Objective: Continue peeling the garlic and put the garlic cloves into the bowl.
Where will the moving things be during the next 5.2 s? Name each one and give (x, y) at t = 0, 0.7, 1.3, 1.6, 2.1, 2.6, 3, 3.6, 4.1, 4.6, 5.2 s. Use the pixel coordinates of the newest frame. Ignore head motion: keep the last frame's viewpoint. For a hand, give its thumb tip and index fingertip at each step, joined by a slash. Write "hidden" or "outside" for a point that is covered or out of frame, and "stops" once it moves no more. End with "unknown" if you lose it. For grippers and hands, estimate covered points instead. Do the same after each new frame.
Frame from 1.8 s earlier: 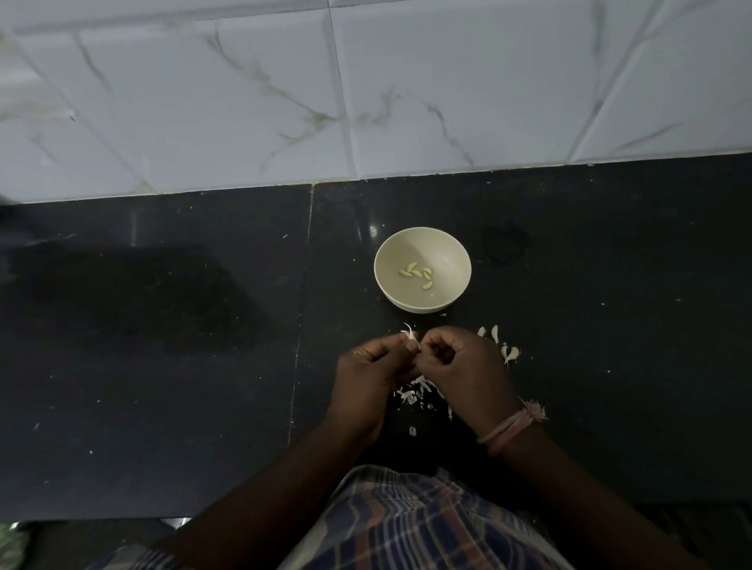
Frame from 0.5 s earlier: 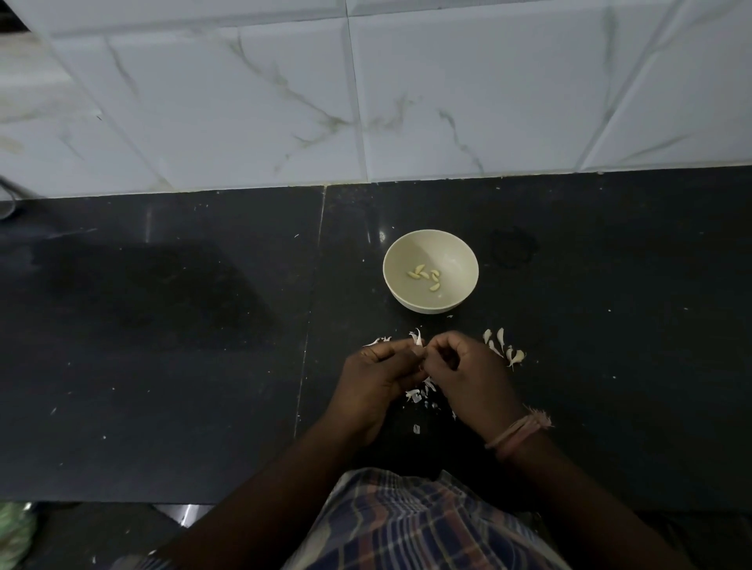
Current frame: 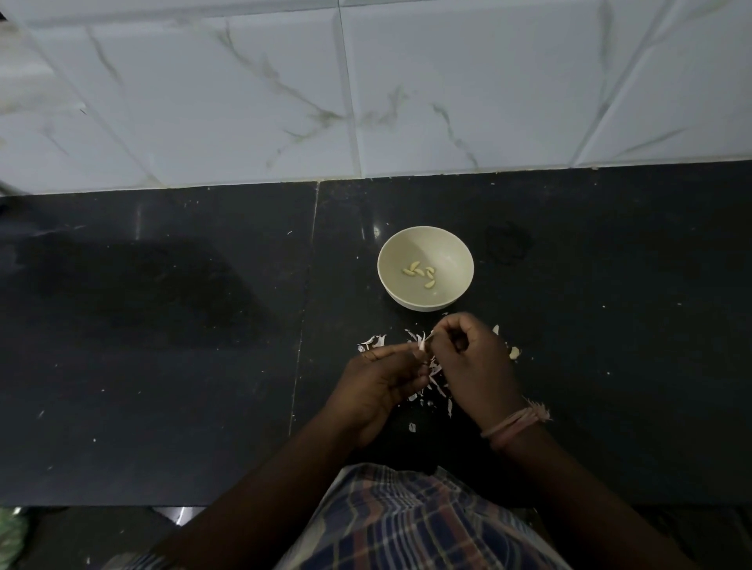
slender garlic clove: (422, 346) (417, 352) (414, 352) (410, 351) (415, 339) (414, 339) (410, 337) (410, 350) (409, 343) (405, 343) (410, 339)
left hand: (420, 359)/(429, 353) (414, 355)/(425, 356) (408, 357)/(423, 353) (402, 350)/(419, 350) (405, 340)/(417, 335) (407, 344)/(419, 332) (417, 341)/(423, 330) (412, 358)/(416, 342) (411, 355)/(417, 332) (411, 355)/(411, 336) (409, 348)/(413, 339)
right hand: (438, 332)/(435, 336) (429, 340)/(423, 340) (436, 332)/(431, 344) (422, 345)/(416, 334) (423, 339)/(418, 339) (424, 341)/(418, 340) (427, 335)/(421, 336) (441, 347)/(440, 340) (434, 345)/(431, 343) (419, 348)/(415, 343) (420, 342)/(418, 342)

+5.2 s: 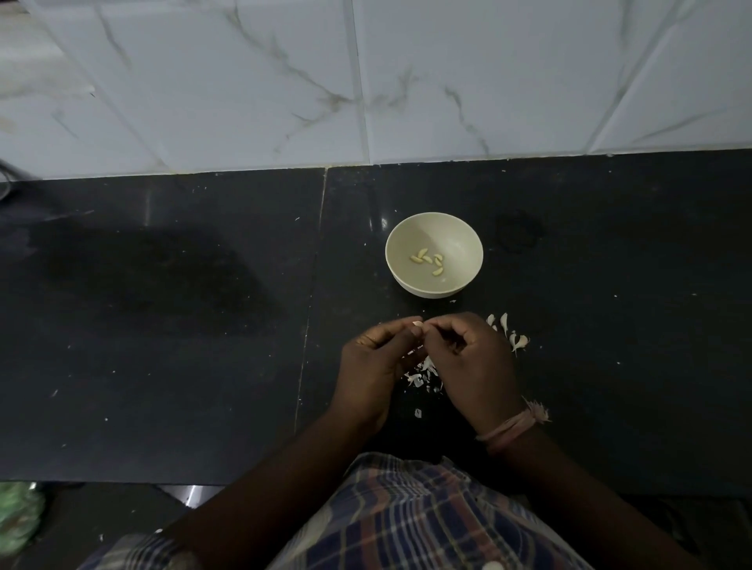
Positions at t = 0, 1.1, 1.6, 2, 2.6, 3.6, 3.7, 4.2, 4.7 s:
slender garlic clove: (417, 324) (427, 334) (446, 332) (424, 344) (423, 329) (413, 319) (418, 318) (420, 321) (424, 320)
left hand: (416, 333)/(421, 325) (423, 334)/(432, 328) (439, 335)/(448, 329) (415, 344)/(428, 338) (423, 337)/(428, 324) (407, 325)/(406, 325) (411, 324)/(408, 326) (414, 321)/(411, 324) (422, 323)/(421, 327)
right hand: (428, 327)/(426, 327) (432, 340)/(435, 341) (451, 334)/(448, 333) (433, 341)/(425, 345) (435, 323)/(424, 332) (428, 329)/(426, 323) (430, 328)/(431, 322) (427, 323)/(425, 322) (430, 328)/(434, 334)

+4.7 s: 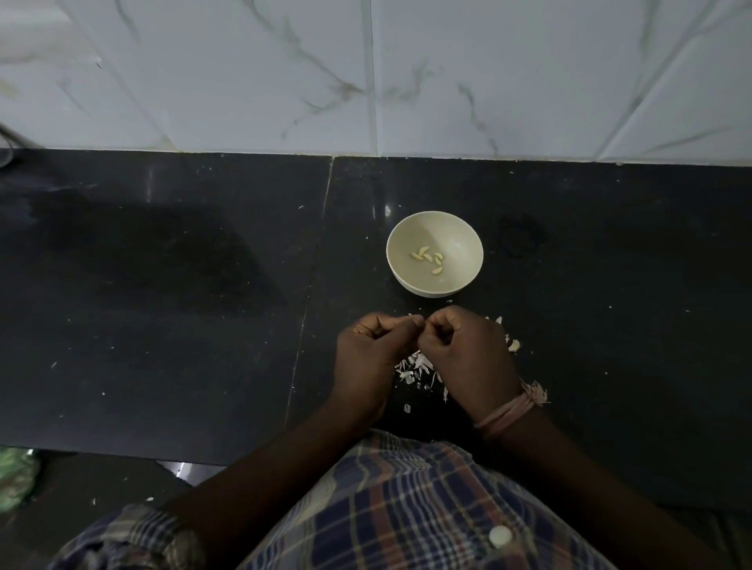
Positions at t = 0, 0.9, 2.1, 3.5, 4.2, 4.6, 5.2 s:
slender garlic clove: (419, 321) (427, 316) (431, 319) (413, 306) (419, 317) (416, 316) (413, 318)
left hand: (418, 323)/(416, 328) (426, 323)/(425, 315) (435, 329)/(436, 317) (413, 315)/(423, 299) (418, 323)/(409, 303) (409, 322)/(404, 305) (410, 322)/(408, 306)
right hand: (424, 328)/(428, 335) (435, 319)/(434, 323) (433, 324)/(438, 333) (441, 325)/(437, 320) (431, 319)/(427, 313) (425, 322)/(426, 316) (420, 328)/(424, 327)

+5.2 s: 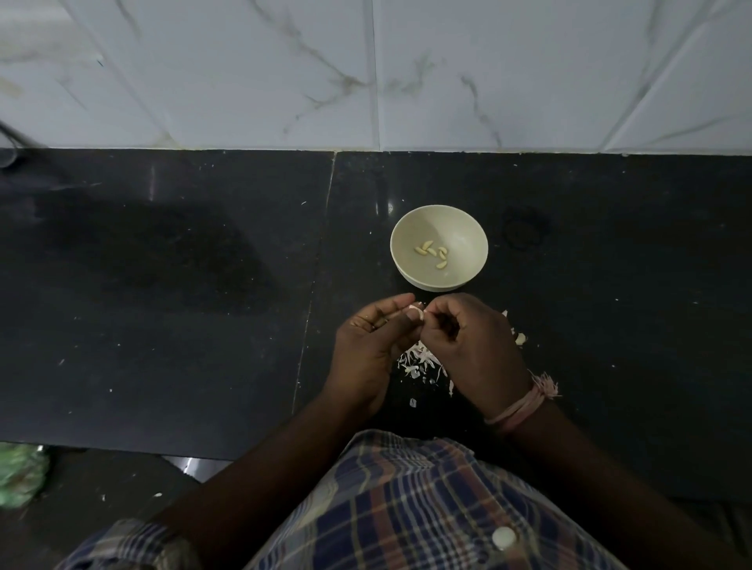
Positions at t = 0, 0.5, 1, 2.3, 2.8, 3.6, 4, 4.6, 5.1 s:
slender garlic clove: (418, 311) (419, 309) (418, 305) (423, 320) (431, 337) (431, 329) (438, 325) (428, 321) (425, 325)
left hand: (415, 316)/(413, 300) (421, 317)/(424, 299) (416, 312)/(425, 292) (424, 333)/(412, 303) (432, 348)/(421, 330) (415, 347)/(424, 335) (418, 334)/(430, 329) (419, 329)/(425, 320) (414, 332)/(422, 323)
right hand: (425, 322)/(429, 321) (426, 317)/(429, 315) (442, 300)/(443, 302) (445, 327)/(450, 329) (437, 333)/(431, 332) (432, 327)/(425, 325) (441, 326)/(436, 311) (452, 315)/(443, 321) (447, 329)/(446, 328)

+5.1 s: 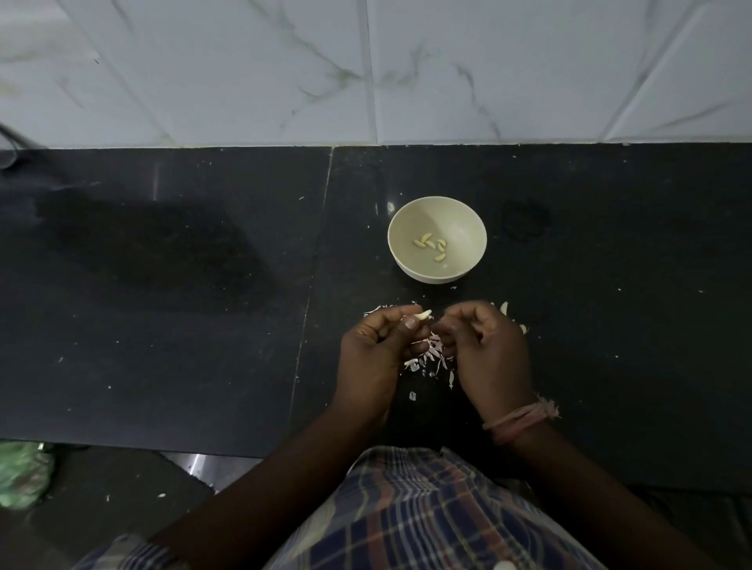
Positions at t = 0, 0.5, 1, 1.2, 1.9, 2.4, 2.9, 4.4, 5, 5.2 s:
left hand: (412, 323)/(420, 313) (412, 324)/(420, 315) (416, 317)/(425, 316) (416, 318)/(425, 317) (419, 319)/(431, 313) (415, 320)/(426, 308) (408, 317)/(415, 308) (409, 312)/(412, 297) (416, 314)/(418, 303) (413, 313)/(418, 301)
right hand: (446, 319)/(444, 318) (440, 314)/(436, 310) (435, 327)/(439, 326) (435, 330)/(437, 329) (440, 315)/(435, 325) (452, 310)/(440, 318) (428, 326)/(433, 329) (427, 314)/(428, 306) (427, 316)/(429, 315) (436, 305)/(431, 317)

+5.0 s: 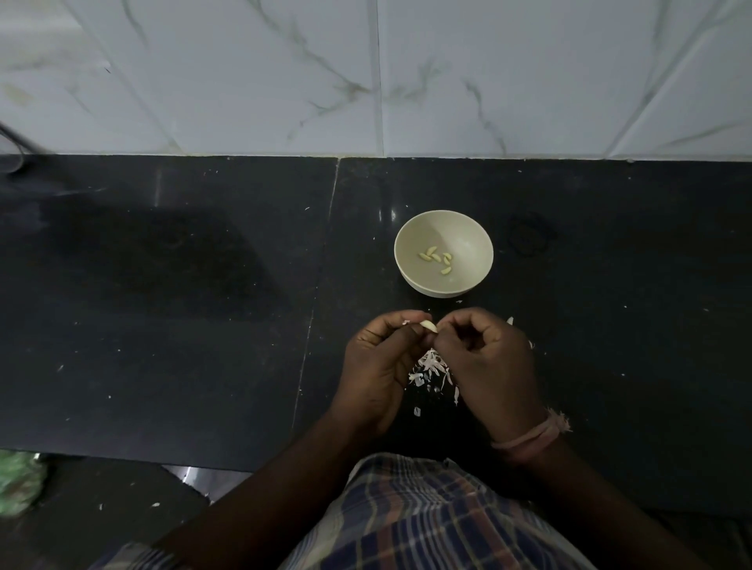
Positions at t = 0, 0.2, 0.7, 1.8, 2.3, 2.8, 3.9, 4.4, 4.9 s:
slender garlic clove: (429, 326) (429, 324) (428, 320) (432, 246) stops
small plump unpeeled garlic clove: (531, 344) (531, 344) (531, 344) (531, 344) (531, 344) (531, 344) (554, 336) (454, 373) (461, 352)
left hand: (424, 331)/(426, 319) (421, 329)/(426, 317) (423, 323)/(423, 313) (413, 317)/(425, 310) (401, 307)/(424, 315) (431, 301)/(451, 316) (468, 357)/(478, 351) (442, 382)/(454, 377) (453, 359)/(459, 354)
right hand: (434, 333)/(437, 333) (444, 322)/(439, 334) (451, 329)/(445, 310) (455, 279)/(455, 274) (428, 323)/(427, 308) (421, 339)/(418, 313) (545, 334)/(547, 330) (455, 378)/(452, 375) (462, 359)/(455, 356)

